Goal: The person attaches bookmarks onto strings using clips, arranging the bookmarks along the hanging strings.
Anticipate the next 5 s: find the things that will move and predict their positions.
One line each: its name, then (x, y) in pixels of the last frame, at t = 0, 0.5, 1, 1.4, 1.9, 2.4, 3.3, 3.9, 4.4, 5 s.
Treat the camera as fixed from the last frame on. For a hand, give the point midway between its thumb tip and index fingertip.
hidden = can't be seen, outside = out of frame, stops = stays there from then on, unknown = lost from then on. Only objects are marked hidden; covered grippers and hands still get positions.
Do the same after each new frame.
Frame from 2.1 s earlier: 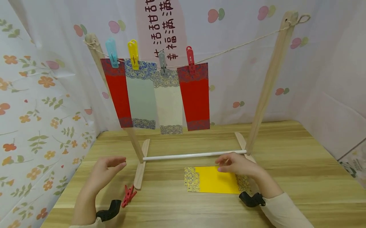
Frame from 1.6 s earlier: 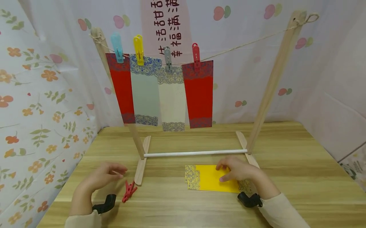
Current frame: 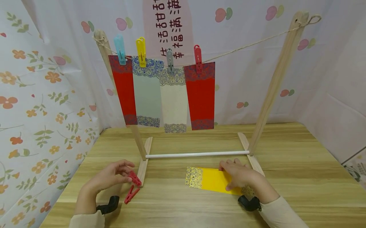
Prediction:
yellow bookmark with patterned ends: (218, 180) (220, 179) (219, 176) (218, 174) (217, 171) (216, 167) (218, 145) (231, 121) (240, 101) (232, 92)
red plastic clothespin: (134, 178) (139, 177) (149, 170) (156, 160) (166, 148) (180, 127) (187, 105) (200, 83) (209, 63) (216, 47)
left hand: (135, 175) (140, 174) (150, 168) (159, 159) (171, 147) (186, 129) (192, 104) (208, 82) (217, 62) (222, 38)
right hand: (225, 182) (222, 177) (222, 173) (222, 171) (223, 169) (223, 164) (229, 146) (242, 125) (249, 107) (241, 97)

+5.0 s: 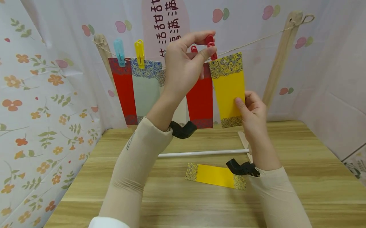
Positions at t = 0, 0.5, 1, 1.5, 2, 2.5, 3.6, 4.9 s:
yellow bookmark with patterned ends: (229, 91) (225, 91) (223, 91) (222, 90) (221, 91) (222, 91) (223, 92) (222, 95)
red plastic clothespin: (212, 48) (216, 46) (216, 52) (218, 53) (222, 54) (223, 54) (227, 53) (222, 56)
left hand: (217, 39) (222, 36) (223, 41) (226, 42) (230, 43) (231, 43) (233, 40) (202, 73)
right hand: (238, 96) (235, 96) (233, 96) (230, 95) (230, 96) (230, 96) (231, 100) (239, 118)

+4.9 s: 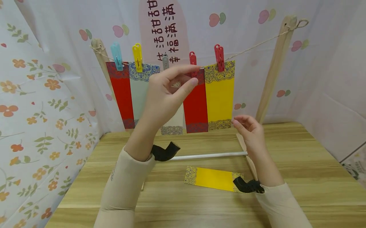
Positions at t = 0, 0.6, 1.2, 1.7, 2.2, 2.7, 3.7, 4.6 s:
red plastic clothespin: hidden (130, 204) (130, 204) (130, 204) (133, 201) (134, 203) (128, 205) (131, 191)
left hand: (200, 76) (156, 126) (139, 149) (134, 170) (135, 189) (139, 198) (141, 196) (137, 188)
right hand: (236, 120) (231, 139) (222, 161) (221, 173) (222, 184) (229, 186) (228, 185) (224, 177)

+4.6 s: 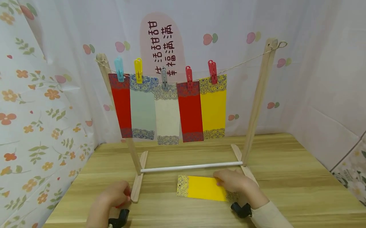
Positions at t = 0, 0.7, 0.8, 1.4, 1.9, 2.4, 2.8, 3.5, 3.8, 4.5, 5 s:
yellow bookmark with patterned ends: (207, 188) (204, 187) (204, 186) (206, 177) (210, 166) (214, 154) (220, 141) (238, 114) (239, 114) (245, 103) (244, 100)
red plastic clothespin: (127, 198) (132, 185) (135, 183) (151, 168) (158, 153) (167, 140) (178, 120) (195, 96) (199, 91) (221, 74) (230, 63)
left hand: (131, 198) (139, 186) (141, 184) (156, 170) (162, 154) (172, 142) (180, 120) (199, 94) (205, 88) (227, 68) (236, 59)
right hand: (219, 186) (218, 181) (219, 181) (223, 175) (229, 168) (232, 161) (237, 149) (249, 129) (250, 127) (254, 118) (252, 114)

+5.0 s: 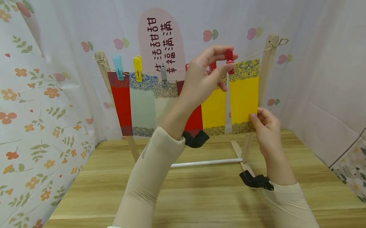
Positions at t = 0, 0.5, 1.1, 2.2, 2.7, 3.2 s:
red plastic clothespin: (230, 61) (238, 50) (241, 52) (242, 58) (242, 59) hidden
left hand: (237, 57) (244, 44) (247, 44) (251, 51) (250, 51) unknown

